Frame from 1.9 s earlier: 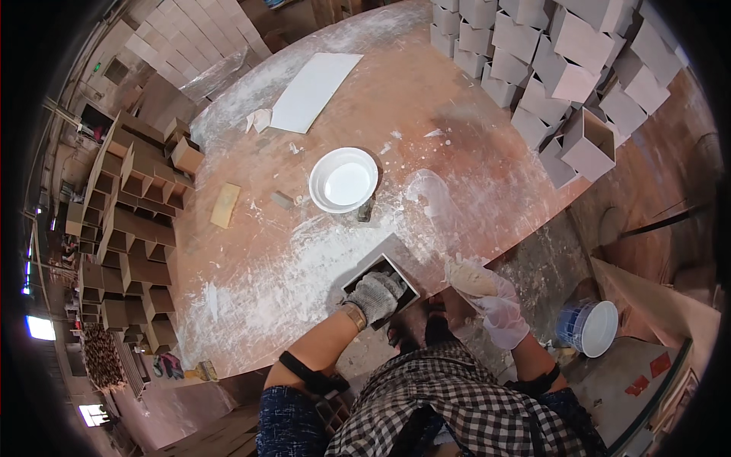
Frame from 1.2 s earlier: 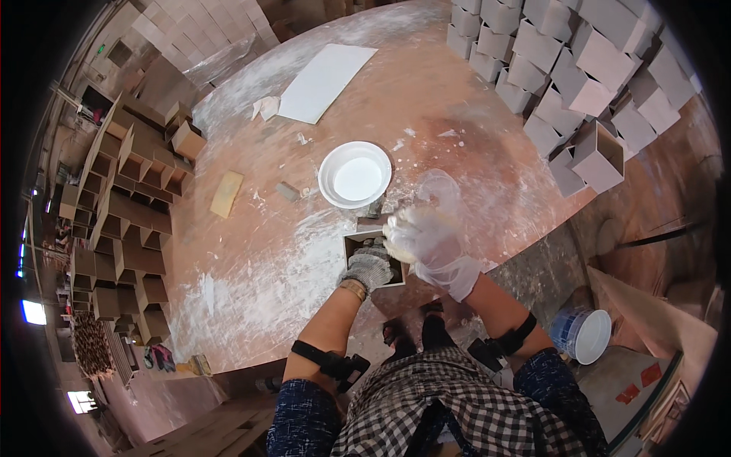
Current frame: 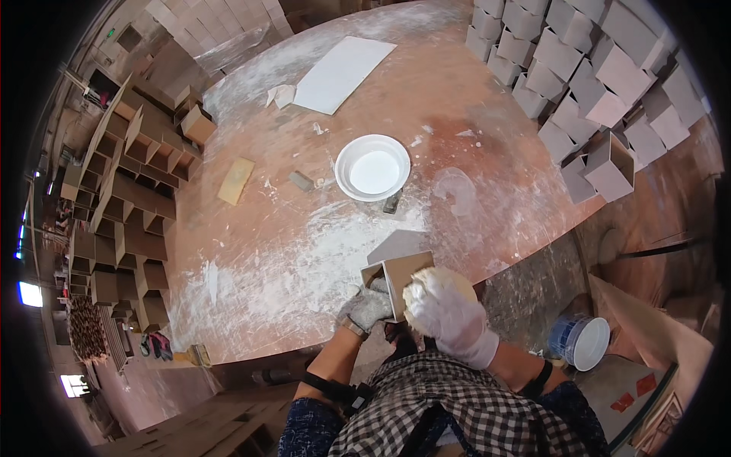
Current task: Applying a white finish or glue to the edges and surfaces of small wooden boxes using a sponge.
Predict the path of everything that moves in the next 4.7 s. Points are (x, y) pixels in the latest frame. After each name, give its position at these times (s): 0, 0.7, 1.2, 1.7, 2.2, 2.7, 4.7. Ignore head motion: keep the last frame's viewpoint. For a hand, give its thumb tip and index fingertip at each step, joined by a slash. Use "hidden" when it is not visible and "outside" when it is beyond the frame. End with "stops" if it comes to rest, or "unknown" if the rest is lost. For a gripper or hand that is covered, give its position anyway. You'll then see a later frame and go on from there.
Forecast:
white-coated wooden box: hidden hidden (390, 283) (382, 275) (374, 276) (370, 279) (403, 265)
round pale yellow sponge: (440, 295) (437, 267) (432, 262) (424, 267) (415, 290) (407, 262) (469, 330)
right hand: (428, 310)/(425, 293) (430, 276)/(434, 256) (417, 280)/(415, 262) (403, 279)/(407, 269) (406, 305)/(395, 292) (396, 288)/(387, 274) (457, 332)/(447, 316)

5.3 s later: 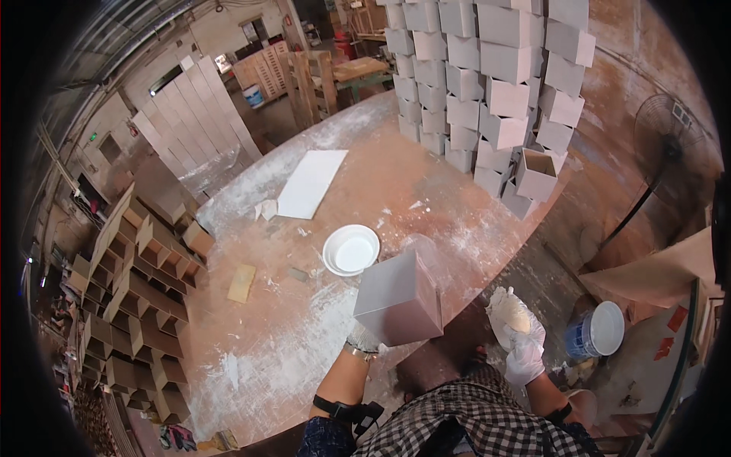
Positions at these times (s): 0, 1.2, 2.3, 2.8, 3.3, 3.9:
white-coated wooden box: (399, 299) (526, 148) (543, 151) stops
round pale yellow sponge: (511, 319) (585, 257) (586, 262) (543, 257) (464, 301) (361, 324)
left hand: (412, 289)/(409, 263) (525, 161)/(525, 155) (554, 131)/(550, 123) (485, 315)/(488, 300) (427, 357)/(422, 349) (375, 361)/(372, 350)
right hand: (507, 327)/(507, 305) (587, 261)/(586, 247) (587, 269)/(587, 253) (544, 268)/(539, 249) (462, 292)/(450, 287) (371, 328)/(353, 323)

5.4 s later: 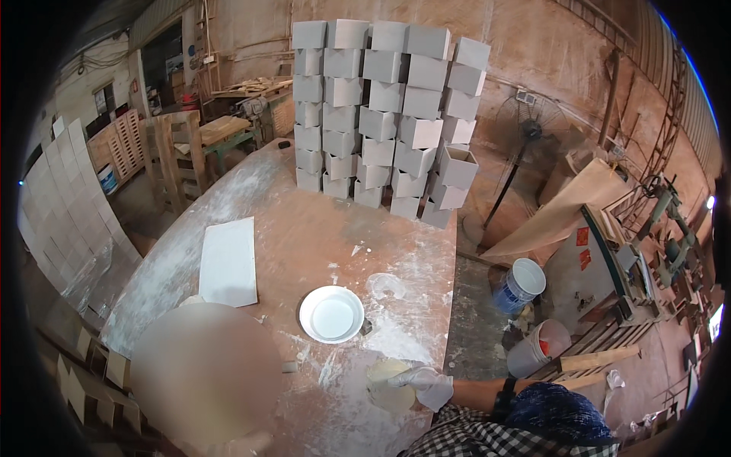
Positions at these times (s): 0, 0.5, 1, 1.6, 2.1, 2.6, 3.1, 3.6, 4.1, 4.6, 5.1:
round pale yellow sponge: (391, 384) (408, 334) (491, 260) (478, 230) (464, 233) (466, 229) (481, 233) (477, 212) (471, 220) (465, 227) (458, 235)
brown wooden box: hidden (330, 409) (393, 353) (415, 337) (423, 326) (425, 328) (419, 335) (420, 337) (422, 339) (422, 338) (415, 352)
right hand: (390, 382)/(378, 375) (411, 331)/(397, 328) (474, 265)/(471, 265) (459, 229)/(460, 227) (442, 230)/(445, 227) (443, 228)/(445, 228) (464, 235)/(464, 234) (453, 211)/(454, 208) (449, 209)/(451, 208) (449, 211)/(451, 211) (454, 232)/(456, 235)

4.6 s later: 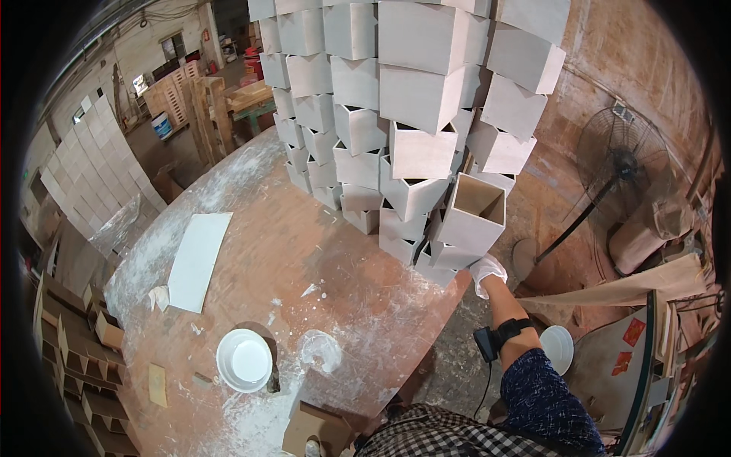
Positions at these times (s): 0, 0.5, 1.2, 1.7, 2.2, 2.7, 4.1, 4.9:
round pale yellow sponge: (477, 296) (461, 305) (258, 430) (276, 420) (251, 436) (279, 441) (275, 449) (291, 442)
brown wooden box: (318, 431) (306, 437) (274, 434) (273, 438) (268, 440) (268, 441) (265, 439) (260, 442)
left hand: (305, 435)/(309, 426) (289, 453)/(295, 441) (255, 443)/(261, 430) (258, 444)/(267, 430) (255, 448)/(265, 435) (251, 448)/(258, 433) outside/(273, 451) (234, 451)/(246, 437)
right hand: (469, 262)/(475, 260) (456, 302)/(461, 302) (276, 442)/(250, 430) (280, 431)/(271, 418) (256, 448)/(247, 443) (284, 452)/(268, 449) outside outside

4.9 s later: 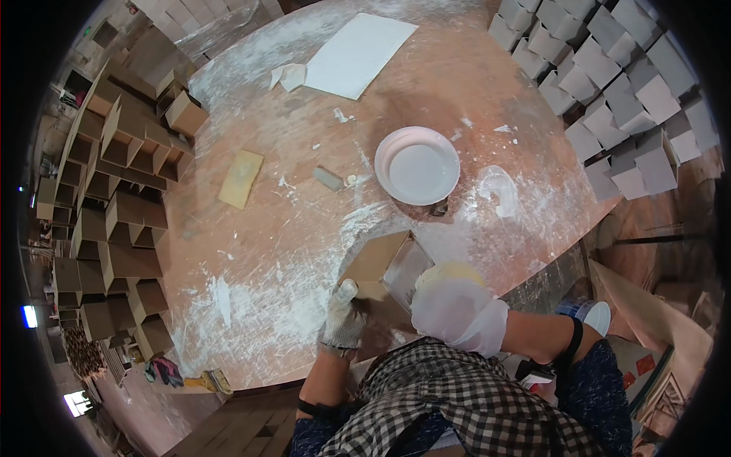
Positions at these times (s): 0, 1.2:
round pale yellow sponge: (448, 283) (433, 301)
right hand: (436, 324)/(428, 321) (432, 314)/(427, 304)

